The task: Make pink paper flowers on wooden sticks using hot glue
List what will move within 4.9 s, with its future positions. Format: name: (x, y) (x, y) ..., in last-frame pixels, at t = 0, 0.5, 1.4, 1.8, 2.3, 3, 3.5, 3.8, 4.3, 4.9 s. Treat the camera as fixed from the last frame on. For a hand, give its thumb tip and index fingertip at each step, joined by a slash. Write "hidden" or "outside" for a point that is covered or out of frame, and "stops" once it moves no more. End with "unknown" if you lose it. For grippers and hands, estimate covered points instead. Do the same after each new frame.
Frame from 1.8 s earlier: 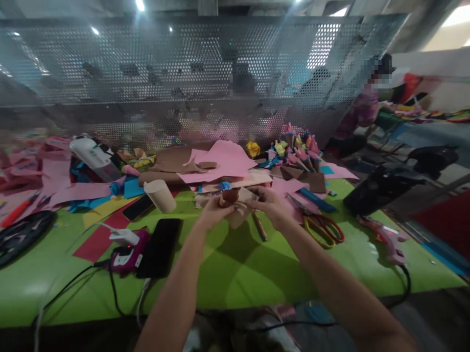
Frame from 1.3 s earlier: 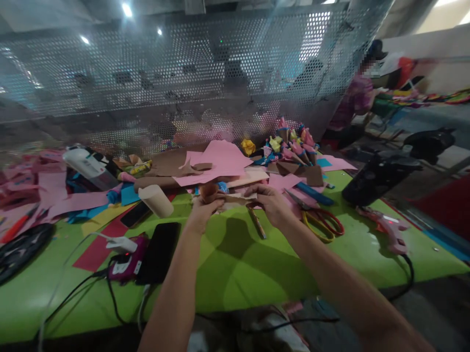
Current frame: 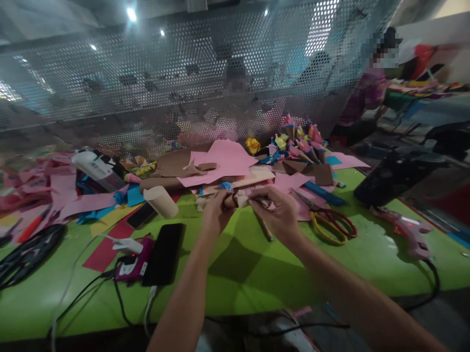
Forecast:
brown paper cone: (229, 201) (239, 207) (235, 201) (238, 203) (238, 202) (234, 201) (234, 204) (235, 204) (236, 205) (239, 214)
left hand: (232, 207)/(235, 197) (247, 213)/(240, 214) (248, 209)/(242, 197) (250, 211)/(245, 200) (245, 209)/(243, 200) (246, 208)/(242, 200) (249, 210)/(243, 201) (247, 211)/(241, 201) (245, 209)/(239, 206) (248, 224)/(245, 218)
right hand: (252, 201)/(250, 200) (246, 204)/(243, 207) (243, 212)/(236, 202) (237, 216)/(235, 210) (240, 216)/(235, 205) (242, 216)/(234, 209) (239, 221)/(230, 212) (237, 223)/(230, 212) (239, 221)/(235, 210) (244, 214)/(240, 218)

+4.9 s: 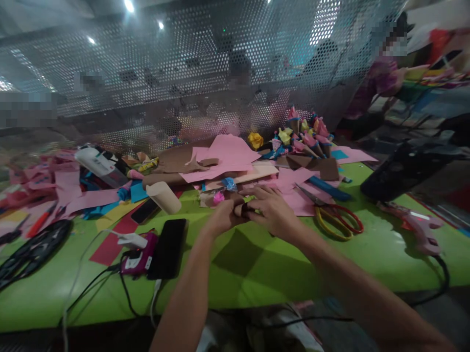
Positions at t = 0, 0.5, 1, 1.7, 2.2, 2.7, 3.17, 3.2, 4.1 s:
left hand: (251, 220)/(248, 214) (253, 222)/(250, 216) (255, 217)/(250, 208) (254, 217)/(250, 204) (256, 216)/(249, 208) (256, 225)/(248, 220) (257, 224)/(249, 216) (257, 223)/(248, 216) (255, 216)/(247, 207)
right hand: (247, 210)/(243, 214) (251, 209)/(241, 213) (243, 214)/(235, 208) (245, 215)/(239, 211) (243, 219)/(237, 213) (246, 210)/(238, 213) (246, 214)/(235, 212) (245, 216)/(234, 213) (241, 220)/(236, 213)

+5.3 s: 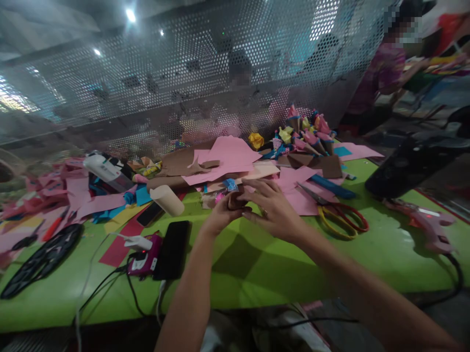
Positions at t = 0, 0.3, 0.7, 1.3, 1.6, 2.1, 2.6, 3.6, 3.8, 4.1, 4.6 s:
brown paper cone: (236, 201) (236, 198) (205, 189) (218, 190) (223, 190) (226, 189) (230, 194) (244, 199) (245, 199) stops
folded pink paper petal: hidden hidden hidden hidden (271, 182) (268, 180) (247, 194) (255, 185) (255, 185) (254, 186) (250, 187)
left hand: (251, 212)/(245, 198) (250, 208)/(244, 193) (220, 192)/(218, 193) (237, 192)/(228, 190) (244, 196)/(234, 191) (243, 193)/(237, 190) (251, 199)/(240, 192) (256, 203)/(250, 197) unknown
right hand: (243, 212)/(236, 202) (247, 204)/(239, 193) (268, 181)/(262, 172) (288, 166)/(285, 157) (278, 176)/(272, 173) (269, 181)/(268, 184) (249, 199)/(248, 198) (252, 192)/(257, 189) (252, 193)/(255, 190) (251, 195)/(254, 191) (250, 194)/(252, 193)

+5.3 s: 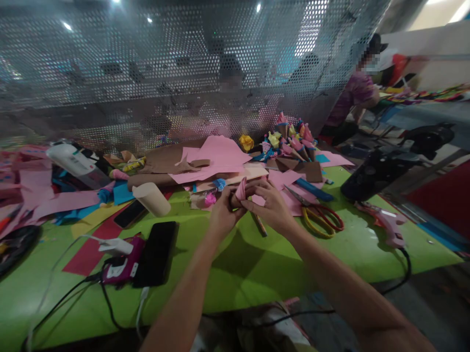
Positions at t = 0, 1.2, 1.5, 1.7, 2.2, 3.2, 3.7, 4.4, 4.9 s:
left hand: (248, 207)/(242, 193) (247, 201)/(246, 192) (244, 201)/(244, 192) (242, 199)/(243, 192) (241, 200)/(244, 191) (237, 198)/(241, 189) (235, 196)/(241, 189) (232, 196)/(240, 191) (237, 196)/(241, 187)

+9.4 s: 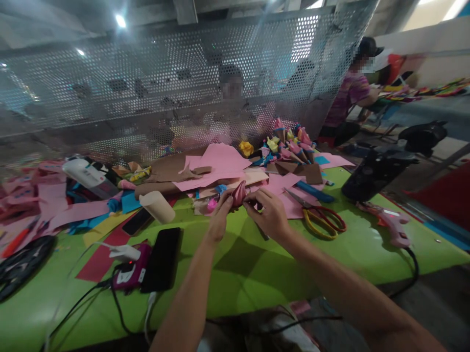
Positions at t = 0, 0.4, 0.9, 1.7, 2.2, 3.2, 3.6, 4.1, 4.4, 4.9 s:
left hand: (232, 196)/(238, 193) (236, 198)/(239, 189) (237, 198)/(240, 189) (237, 199)/(239, 188) (236, 198)/(237, 188) (242, 200)/(244, 188) (241, 198)/(244, 192) (239, 196)/(243, 194) (240, 197)/(245, 195) (236, 196)/(241, 194)
right hand: (248, 202)/(244, 204) (243, 204)/(241, 205) (247, 205)/(244, 208) (246, 201)/(243, 202) (246, 200)/(245, 200) (245, 206)/(242, 210) (241, 207)/(240, 213) (243, 209)/(239, 215) (243, 209)/(240, 216) (239, 211)/(235, 215)

